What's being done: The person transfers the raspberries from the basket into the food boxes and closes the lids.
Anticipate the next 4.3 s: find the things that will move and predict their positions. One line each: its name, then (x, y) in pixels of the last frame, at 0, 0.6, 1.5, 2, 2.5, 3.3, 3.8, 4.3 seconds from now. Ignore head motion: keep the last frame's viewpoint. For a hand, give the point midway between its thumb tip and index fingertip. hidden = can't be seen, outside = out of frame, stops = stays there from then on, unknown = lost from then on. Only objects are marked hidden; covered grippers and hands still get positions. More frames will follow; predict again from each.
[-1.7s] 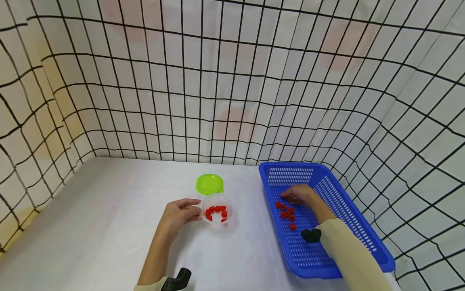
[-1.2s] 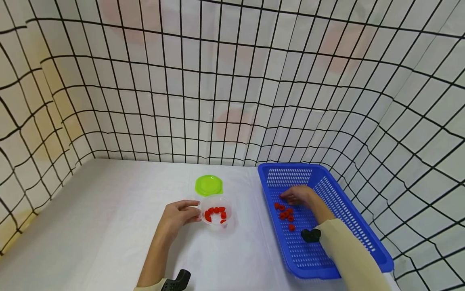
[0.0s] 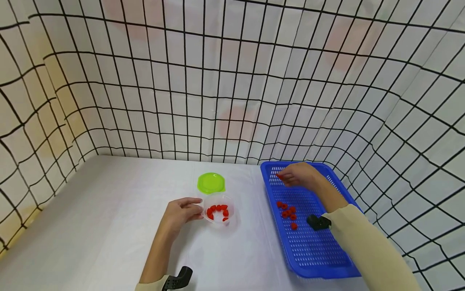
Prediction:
red raspberry: (278, 175) (252, 172) (224, 201) (223, 207) (222, 211) hidden hidden hidden
right hand: (281, 174) (255, 172) (227, 199) (225, 206) (225, 209) (225, 206) (232, 197) (257, 180)

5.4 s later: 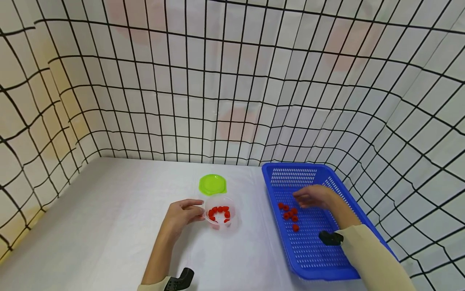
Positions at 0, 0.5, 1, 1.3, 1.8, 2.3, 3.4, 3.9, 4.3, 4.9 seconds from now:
red raspberry: (294, 211) (294, 211) (293, 212) (293, 212) (293, 212) (291, 208) (274, 178) (250, 183) (233, 197) (220, 210)
right hand: (297, 195) (298, 205) (298, 208) (297, 210) (298, 210) (297, 206) (279, 179) (254, 183) (237, 195) (225, 208)

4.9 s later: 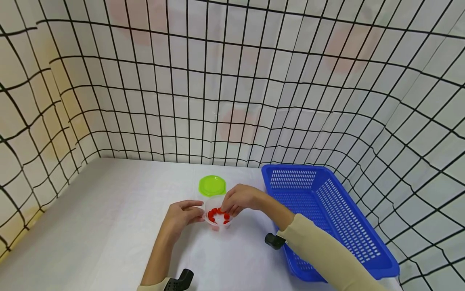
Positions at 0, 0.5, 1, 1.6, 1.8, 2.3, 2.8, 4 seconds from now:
right hand: (225, 209) (224, 213) (224, 214) (225, 213) (225, 211) (243, 185) (277, 180) (288, 203)

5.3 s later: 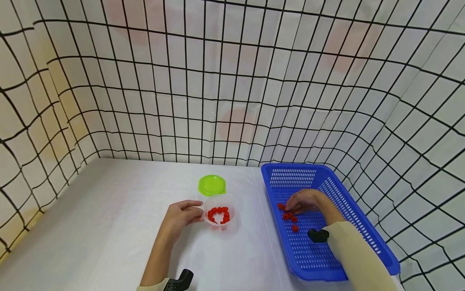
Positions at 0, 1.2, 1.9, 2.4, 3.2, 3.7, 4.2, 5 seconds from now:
red raspberry: (286, 209) (287, 199) (282, 183) (257, 177) (225, 201) (221, 204) (222, 205) (219, 218)
right hand: (289, 208) (291, 199) (285, 183) (262, 178) (230, 200) (226, 203) stops

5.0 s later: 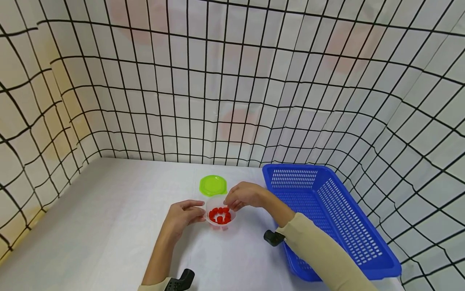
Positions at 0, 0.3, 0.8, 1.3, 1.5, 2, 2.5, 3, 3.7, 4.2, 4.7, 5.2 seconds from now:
red raspberry: (295, 220) (295, 220) (295, 220) (295, 220) (295, 220) (295, 220) (295, 220) (295, 220) (295, 220) (296, 221) (295, 209) (282, 192)
right hand: (228, 203) (231, 198) (253, 183) (282, 186) (289, 192) (297, 205) (298, 212) (299, 216) (298, 218) (299, 218) (297, 206) (283, 191)

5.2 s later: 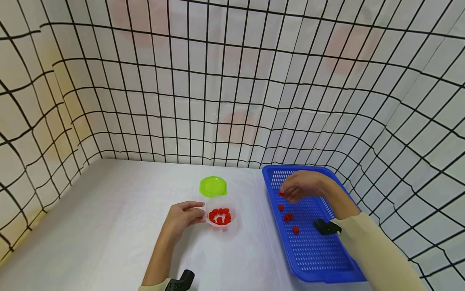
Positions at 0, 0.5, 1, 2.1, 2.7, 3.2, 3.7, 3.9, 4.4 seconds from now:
red raspberry: (281, 193) (255, 189) (233, 195) (219, 206) (220, 207) (217, 215) stops
right hand: (283, 192) (259, 187) (237, 194) (223, 203) (224, 205) (224, 204) (224, 201) (231, 195) (266, 185)

